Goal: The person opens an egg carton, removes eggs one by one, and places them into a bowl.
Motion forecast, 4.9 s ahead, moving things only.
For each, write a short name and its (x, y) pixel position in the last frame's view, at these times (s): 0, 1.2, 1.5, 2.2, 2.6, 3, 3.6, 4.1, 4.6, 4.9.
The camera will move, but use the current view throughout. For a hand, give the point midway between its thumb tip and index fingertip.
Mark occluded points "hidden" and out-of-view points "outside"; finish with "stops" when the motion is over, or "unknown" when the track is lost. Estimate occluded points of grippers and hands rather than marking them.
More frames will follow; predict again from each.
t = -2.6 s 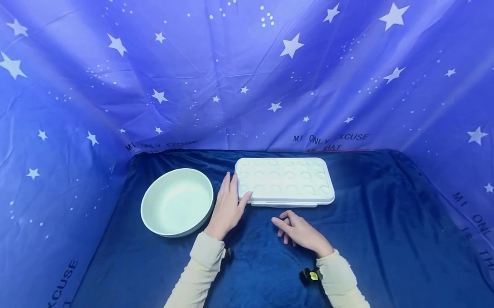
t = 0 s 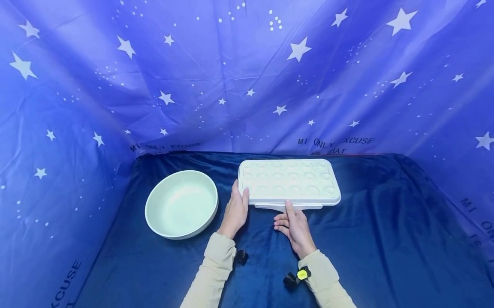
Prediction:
white plastic egg carton lid: (289, 181) (289, 181) (289, 175) (290, 150) (289, 142) (288, 139) stops
right hand: (291, 207) (292, 209) (295, 198) (298, 156) (296, 137) (293, 125) (290, 119) (292, 124) (278, 169) (263, 176)

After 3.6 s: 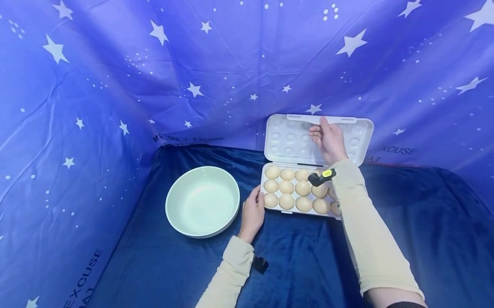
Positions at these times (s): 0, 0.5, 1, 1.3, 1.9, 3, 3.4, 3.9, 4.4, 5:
light brown egg: (270, 200) (270, 200) (270, 200) (270, 200) (270, 200) (268, 201) (268, 201) (271, 198) (263, 197) (234, 200)
left hand: (268, 188) (269, 188) (269, 189) (271, 189) (269, 188) (187, 188) (176, 195) stops
right hand: (325, 121) (329, 127) (309, 177) (292, 182) (276, 194) (272, 200) (273, 200) (276, 193) (270, 191) (238, 192)

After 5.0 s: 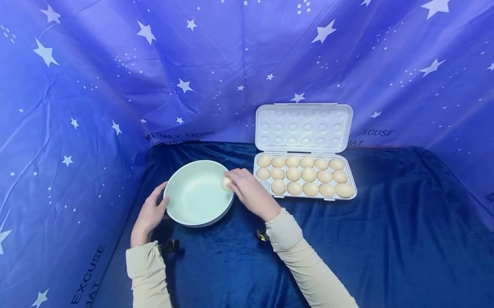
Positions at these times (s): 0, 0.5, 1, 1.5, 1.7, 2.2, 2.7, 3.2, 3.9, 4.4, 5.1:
light brown egg: (228, 183) (216, 194) (216, 196) (217, 196) (215, 201) stops
light brown egg: (263, 174) (263, 174) (263, 174) (263, 174) (263, 174) (263, 174) (263, 174) (262, 172) (257, 169) (233, 167) (217, 186)
right hand: (232, 180) (218, 193) (220, 197) (221, 194) (222, 188) (246, 172) (268, 173) (268, 174) (261, 168) (236, 167) (223, 188)

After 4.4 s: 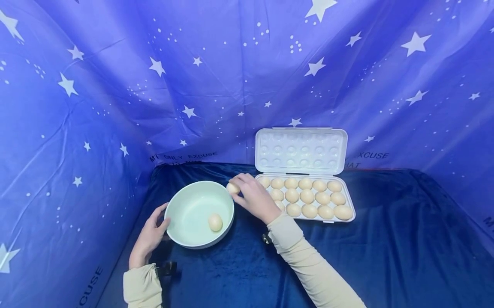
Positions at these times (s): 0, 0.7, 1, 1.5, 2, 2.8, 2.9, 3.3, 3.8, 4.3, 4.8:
light brown egg: (232, 188) (214, 207) (214, 210) stops
light brown egg: (264, 182) (264, 182) (264, 182) (264, 182) (264, 182) (264, 182) (264, 182) (261, 182) (260, 182) (261, 182) (241, 183)
right hand: (235, 189) (222, 208) (221, 209) (221, 207) (240, 192) (266, 183) (266, 183) (266, 182) (268, 188) (268, 181) (246, 183)

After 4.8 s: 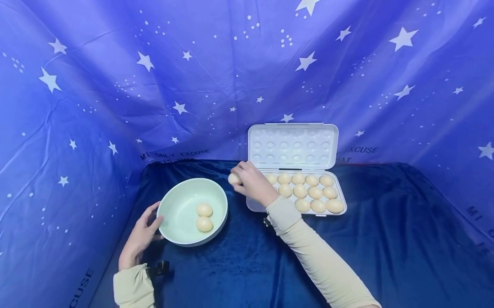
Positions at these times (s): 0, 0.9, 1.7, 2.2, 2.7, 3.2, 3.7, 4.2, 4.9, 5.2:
light brown egg: (234, 179) (214, 206) (210, 212) (204, 209) stops
light brown egg: (270, 203) (270, 203) (270, 203) (270, 203) (270, 203) (270, 203) (269, 200) (251, 196) (222, 203) (217, 207)
right hand: (239, 179) (221, 208) (218, 207) (242, 196) (271, 198) (271, 203) (270, 198) (251, 196) (221, 205) (217, 208)

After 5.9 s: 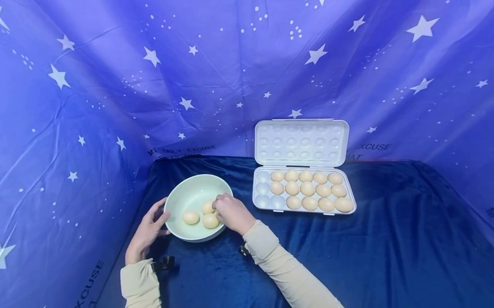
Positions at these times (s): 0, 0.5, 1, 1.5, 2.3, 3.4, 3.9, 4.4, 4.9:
light brown egg: (277, 188) (277, 188) (277, 188) (276, 188) (273, 186) (259, 180) (235, 190) (218, 203) (216, 208)
right hand: (223, 212) (223, 209) (235, 195) (266, 187) (278, 187) (262, 182) (239, 193) (223, 205) (221, 213)

